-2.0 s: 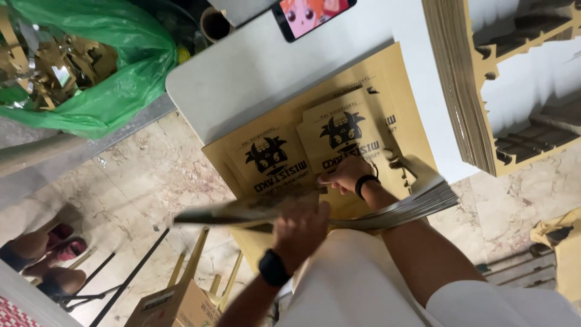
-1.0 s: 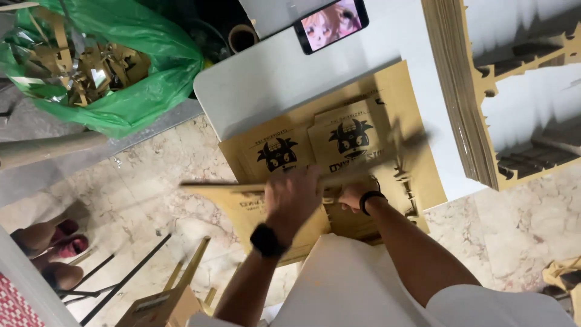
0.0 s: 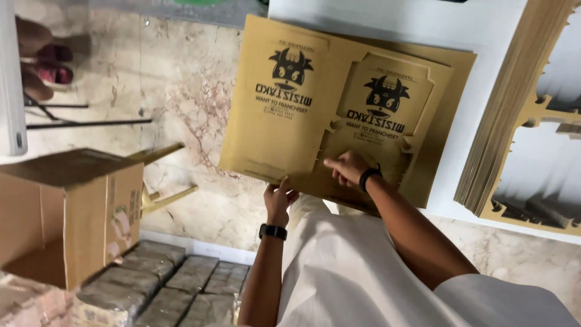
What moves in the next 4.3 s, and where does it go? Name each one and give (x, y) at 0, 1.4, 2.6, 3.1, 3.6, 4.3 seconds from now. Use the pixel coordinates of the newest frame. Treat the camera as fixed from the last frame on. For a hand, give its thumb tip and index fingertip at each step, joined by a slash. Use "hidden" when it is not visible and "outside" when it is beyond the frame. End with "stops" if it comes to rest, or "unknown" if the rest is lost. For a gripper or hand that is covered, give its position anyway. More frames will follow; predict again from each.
stack of printed die-cut cardboard sheets: (334, 116) (326, 122) (339, 122) (327, 122) stops
bundle of printed cardboard box cutouts: (374, 132) (374, 132) (374, 132) (374, 132) (369, 140) (366, 140)
left hand: (288, 175)/(287, 182) (316, 190)/(317, 199) (328, 191)/(325, 192) (288, 179)/(294, 193) (353, 205)/(350, 198) (366, 218)/(350, 214)
right hand: (323, 162)/(334, 178) (310, 189)/(330, 193) (345, 170)/(349, 168) (350, 176)/(359, 188) (382, 206)/(395, 209) (357, 207)/(363, 202)

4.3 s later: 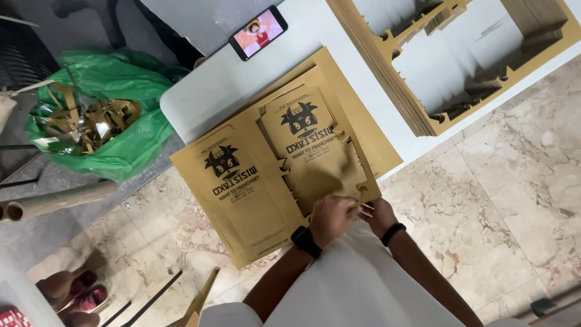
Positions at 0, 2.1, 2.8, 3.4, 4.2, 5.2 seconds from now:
stack of printed die-cut cardboard sheets: (277, 168) (281, 171) (296, 157) (285, 163) (284, 161) (277, 153)
bundle of printed cardboard box cutouts: (316, 153) outside hidden hidden hidden hidden
left hand: (361, 207)/(347, 215) (363, 194)/(356, 192) (374, 179)/(373, 176) (211, 195)/(186, 201) (251, 144)/(206, 142) (252, 146)/(210, 144)
right hand: (358, 201)/(361, 193) outside outside (268, 145)/(272, 130) (264, 134)/(273, 130) (235, 141)/(262, 160)

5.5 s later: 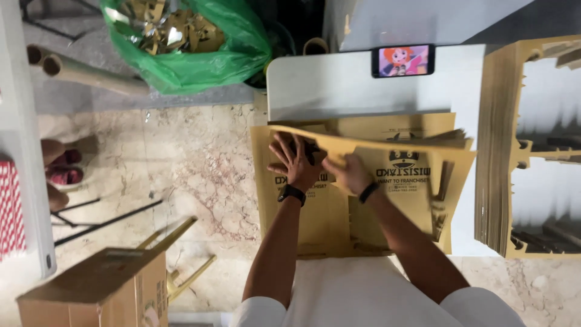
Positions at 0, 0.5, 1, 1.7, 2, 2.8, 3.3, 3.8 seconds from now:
stack of printed die-cut cardboard sheets: (354, 186) (356, 187) (366, 180) (349, 187) (344, 186) (338, 182) (341, 174) (344, 176)
left hand: (325, 162)/(294, 130) (343, 203)/(327, 154) (341, 201)/(325, 165) (279, 174)/(266, 157) (266, 160)/(258, 153) (269, 151)/(261, 150) (266, 135)/(270, 124) (275, 136)/(277, 133)
right hand: (326, 160)/(326, 165) (349, 143)/(331, 167) (370, 153)/(369, 183) (343, 152)/(351, 146) (346, 152)/(358, 142) (274, 165)/(275, 173) (274, 132)/(279, 154) (276, 133)/(279, 154)

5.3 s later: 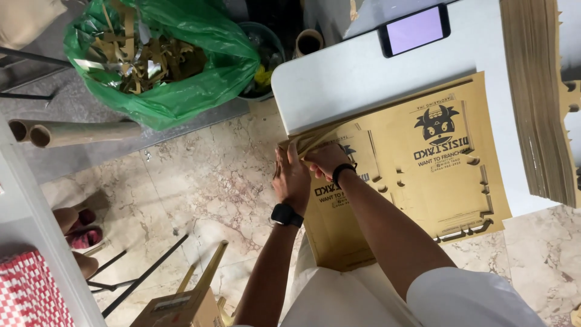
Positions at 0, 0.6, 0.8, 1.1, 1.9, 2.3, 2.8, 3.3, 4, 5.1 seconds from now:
left hand: (298, 164)/(292, 145) (298, 158)/(286, 143) (298, 161)/(285, 154) (300, 161)/(287, 153) (303, 157)/(299, 151) (301, 160)/(282, 153) (300, 162)/(289, 162) (305, 157)/(294, 157) (301, 156)/(289, 157) (303, 182)/(317, 196)
right hand: (300, 159)/(313, 170) (301, 158)/(313, 171) (301, 158)/(312, 171) (301, 155)/(310, 170) (310, 146)/(314, 165) (306, 151)/(322, 170) (310, 159)/(312, 169) (313, 153)/(315, 166) (314, 153)/(315, 164) (315, 207)/(332, 217)

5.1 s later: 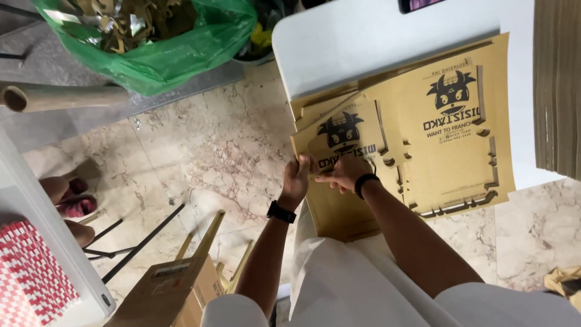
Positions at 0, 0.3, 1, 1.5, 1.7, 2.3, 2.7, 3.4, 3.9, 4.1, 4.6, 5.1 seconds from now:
left hand: (303, 151)/(317, 167) (286, 143)/(295, 161) (299, 181)/(313, 190) (330, 204)/(317, 208) (324, 208)/(312, 209) (332, 218)/(315, 219) (345, 230)/(337, 232) (367, 228)/(364, 226) (364, 223)/(362, 223) (360, 226)/(361, 225) (375, 234)/(380, 249) (367, 225)/(374, 230)
right hand: (315, 178)/(333, 188) (316, 180)/(334, 188) (323, 186)/(331, 193) (326, 215)/(342, 218) (330, 221)/(347, 230) (328, 219)/(339, 221) (332, 219)/(349, 224) (360, 235)/(375, 233) (371, 229)/(383, 225) (371, 229)/(384, 229) (376, 227)/(380, 223) (375, 233)/(387, 231)

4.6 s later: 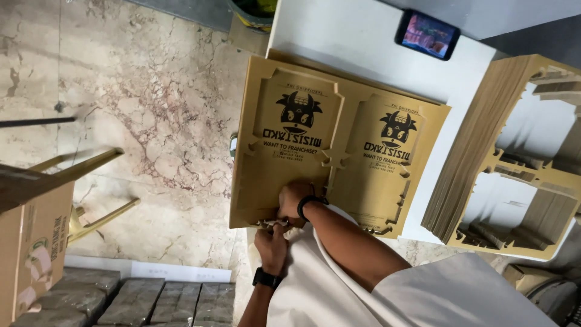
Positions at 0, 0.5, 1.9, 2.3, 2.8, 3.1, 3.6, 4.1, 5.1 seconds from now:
left hand: (278, 225)/(276, 241) (276, 212)/(278, 222) (249, 214)/(242, 219) (255, 214)/(241, 216) (239, 192)/(234, 194) (247, 191)/(238, 192) (249, 189)/(235, 198) (244, 206)/(236, 210) (248, 203)/(235, 211)
right hand: (283, 217)/(289, 215) (281, 220)/(293, 222) (235, 217)/(257, 222) (248, 202)/(261, 213) (242, 200)/(262, 209) (244, 200)/(260, 215) (255, 203)/(264, 210) (253, 212)/(267, 217) (261, 203)/(269, 207)

